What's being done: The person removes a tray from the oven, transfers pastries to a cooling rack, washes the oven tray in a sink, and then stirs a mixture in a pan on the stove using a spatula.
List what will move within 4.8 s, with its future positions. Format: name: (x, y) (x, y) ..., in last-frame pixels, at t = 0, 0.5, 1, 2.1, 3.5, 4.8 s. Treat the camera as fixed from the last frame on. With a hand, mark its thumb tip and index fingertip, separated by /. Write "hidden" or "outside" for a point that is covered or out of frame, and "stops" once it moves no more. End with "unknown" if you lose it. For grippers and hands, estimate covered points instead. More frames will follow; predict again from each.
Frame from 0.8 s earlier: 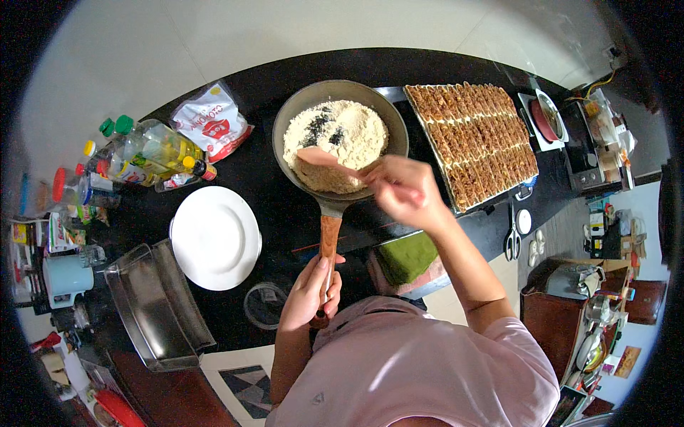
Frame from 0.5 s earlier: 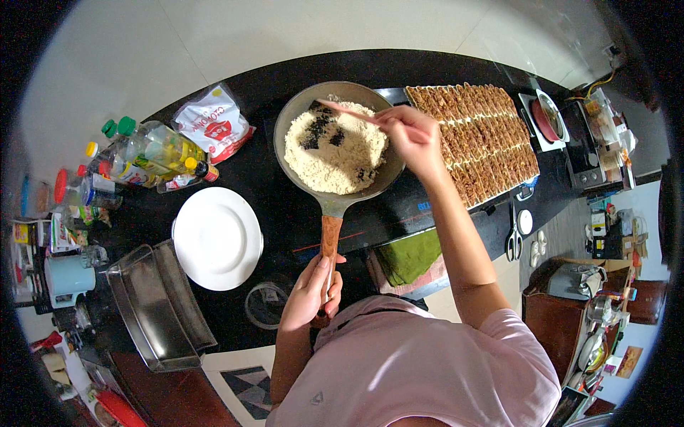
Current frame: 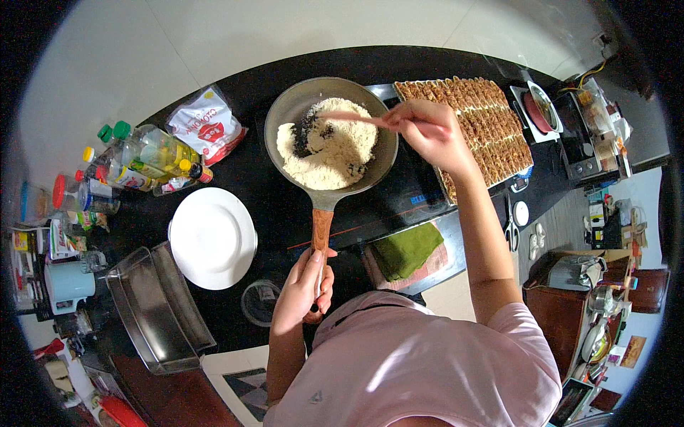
pink silicone spatula: (374, 122) (381, 102) (412, 126) (365, 165) (369, 117) (402, 77)
left hand: (317, 252)/(335, 255) (318, 251)/(334, 257) (315, 252)/(333, 258) (314, 252)/(332, 256) (333, 254)/(345, 257) (327, 252)/(338, 256)
right hand: (403, 125)/(397, 125) (415, 86)/(405, 93) (436, 81)/(433, 102) (401, 162)/(394, 167) (381, 107)/(383, 118) (420, 51)/(415, 62)

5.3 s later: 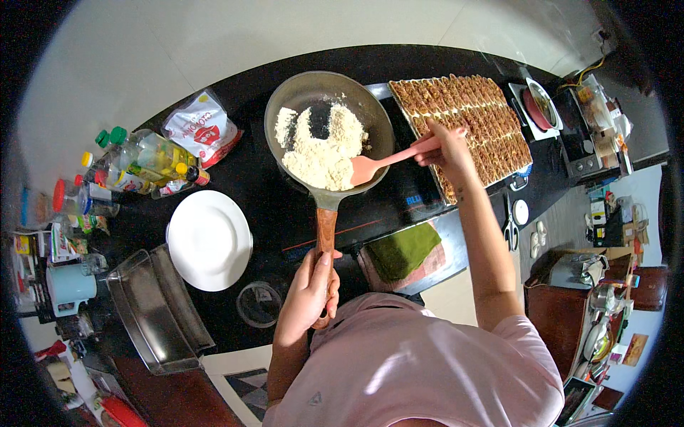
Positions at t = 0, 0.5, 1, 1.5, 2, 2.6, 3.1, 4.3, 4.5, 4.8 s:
pink silicone spatula: (402, 156) (380, 127) (369, 148) (355, 177) (364, 139) (361, 155) (333, 136) (357, 166) (363, 167) (362, 176)
left hand: (328, 254)/(340, 258) (322, 252)/(337, 256) (308, 249)/(332, 247) (306, 246)/(339, 240) (310, 264)/(325, 255) (328, 261)/(335, 247) (334, 263)/(341, 250) (327, 263)/(335, 251) (299, 260)/(323, 244) (323, 276)/(335, 276)
right hand: (432, 121)/(421, 141) (413, 111)/(394, 122) (383, 165)/(388, 160) (371, 216)/(384, 185) (367, 146)/(374, 146) (368, 153)/(375, 156) (348, 130)/(353, 138) (370, 162)/(374, 168) (364, 193)/(373, 166) (398, 210)/(402, 202)

